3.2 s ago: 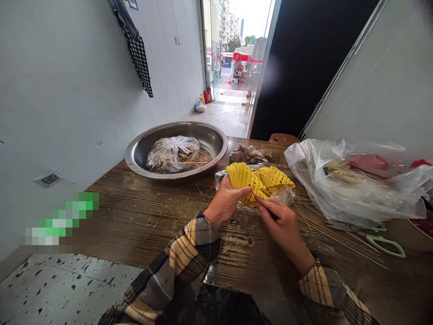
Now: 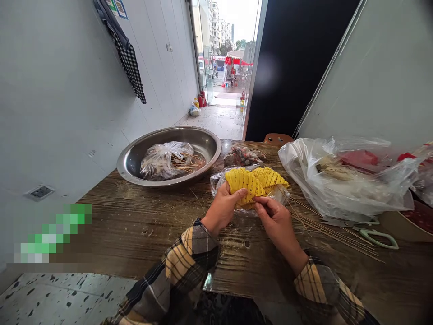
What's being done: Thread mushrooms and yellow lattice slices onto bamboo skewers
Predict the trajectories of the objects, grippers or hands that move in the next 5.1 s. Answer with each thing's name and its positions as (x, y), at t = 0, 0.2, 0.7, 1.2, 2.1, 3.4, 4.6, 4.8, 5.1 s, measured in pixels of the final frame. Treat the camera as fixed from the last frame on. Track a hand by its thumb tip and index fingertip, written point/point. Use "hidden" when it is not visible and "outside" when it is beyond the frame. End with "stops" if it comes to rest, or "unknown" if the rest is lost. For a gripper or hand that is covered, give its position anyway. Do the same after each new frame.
yellow lattice slice: (244, 183) (243, 184) (245, 184) (247, 185) (235, 186) (240, 187) (241, 190) stops
left hand: (251, 190)/(247, 179) (251, 191)/(246, 179) (253, 194)/(248, 181) (256, 196)/(252, 184) (239, 186)/(238, 175) (243, 186)/(242, 177) (240, 183)/(240, 176) (237, 180)/(237, 175) (232, 178)/(234, 174)
right hand: (256, 204)/(252, 202) (255, 205)/(252, 203) (254, 204)/(253, 207) (254, 203)/(256, 208) (255, 213)/(250, 207) (254, 210)/(250, 207) (252, 208)/(252, 216) (252, 209)/(251, 213) (255, 211)/(251, 210)

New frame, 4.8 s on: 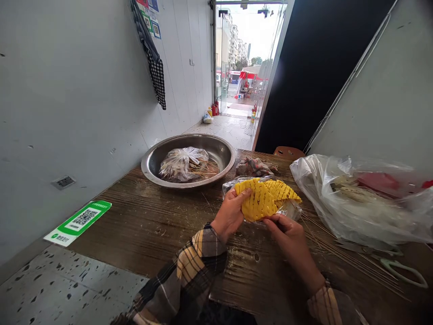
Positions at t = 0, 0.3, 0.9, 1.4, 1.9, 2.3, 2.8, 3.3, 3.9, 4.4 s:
right hand: (265, 220)/(264, 224) (268, 222)/(264, 220) (268, 219)/(265, 223) (268, 221)/(265, 220) (268, 219)/(265, 220) (267, 218)/(266, 224) (266, 219)/(265, 223) (267, 219)/(261, 223) (264, 218)/(261, 221) (277, 227)/(268, 219)

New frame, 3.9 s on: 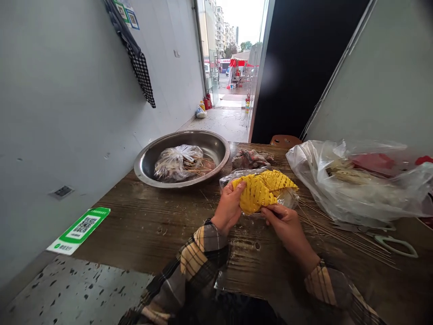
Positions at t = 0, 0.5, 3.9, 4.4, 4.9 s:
yellow lattice slice: (254, 194) (256, 191) (176, 154) (177, 155) (179, 150)
bamboo skewer: (262, 208) (270, 211) (182, 161) (183, 162) (189, 165)
right hand: (262, 210)/(260, 213) (275, 218)/(266, 211) (182, 162)/(182, 161) (185, 167)/(186, 168) (209, 161)/(209, 159)

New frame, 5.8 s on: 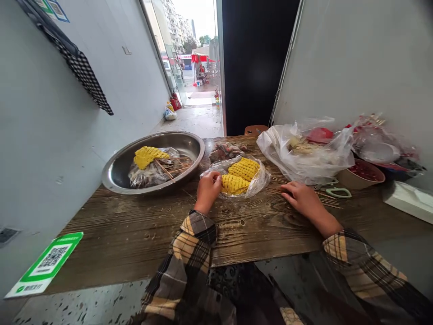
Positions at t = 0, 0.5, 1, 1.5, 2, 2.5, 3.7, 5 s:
yellow lattice slice: (233, 184) (233, 184) (236, 184) (233, 178) (226, 175) (224, 175) stops
bamboo skewer: hidden hidden (290, 183) (273, 160) (241, 176) (238, 179) (233, 185) (234, 184)
left hand: (221, 177)/(222, 178) (226, 179)/(222, 181) (227, 179)/(227, 175) (233, 179)/(230, 175) (223, 171)/(222, 166) (222, 172)/(221, 166) (224, 175)/(218, 166) (231, 178)/(222, 164)
right hand: (284, 193)/(280, 189) (284, 188)/(282, 188) (292, 187)/(289, 185) (274, 165)/(273, 165) (245, 178)/(240, 177) (244, 185)/(236, 180) (239, 193)/(231, 187) (241, 192)/(232, 186)

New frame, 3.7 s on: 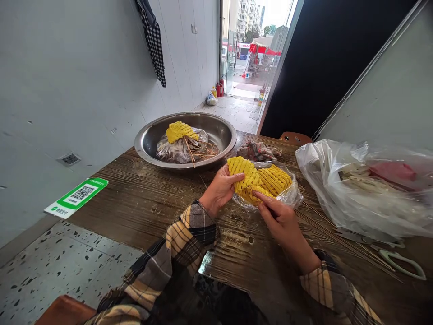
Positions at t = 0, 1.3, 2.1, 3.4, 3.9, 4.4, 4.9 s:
yellow lattice slice: (245, 176) (248, 174) (250, 175) (252, 175) (252, 176) (253, 177) (256, 178)
bamboo skewer: (254, 192) (256, 192) (259, 191) (260, 194) (261, 193) stops
left hand: (249, 177)/(245, 163) (256, 185)/(250, 164) (256, 183)/(252, 162) (260, 185)/(253, 168) (259, 185)/(251, 168) (260, 186)/(255, 170) (262, 188)/(255, 170)
right hand: (259, 205)/(251, 193) (261, 204)/(253, 193) (263, 202)/(256, 190) (263, 200)/(256, 194) (263, 200)/(255, 192) (263, 199)/(257, 195) (263, 198)/(260, 203)

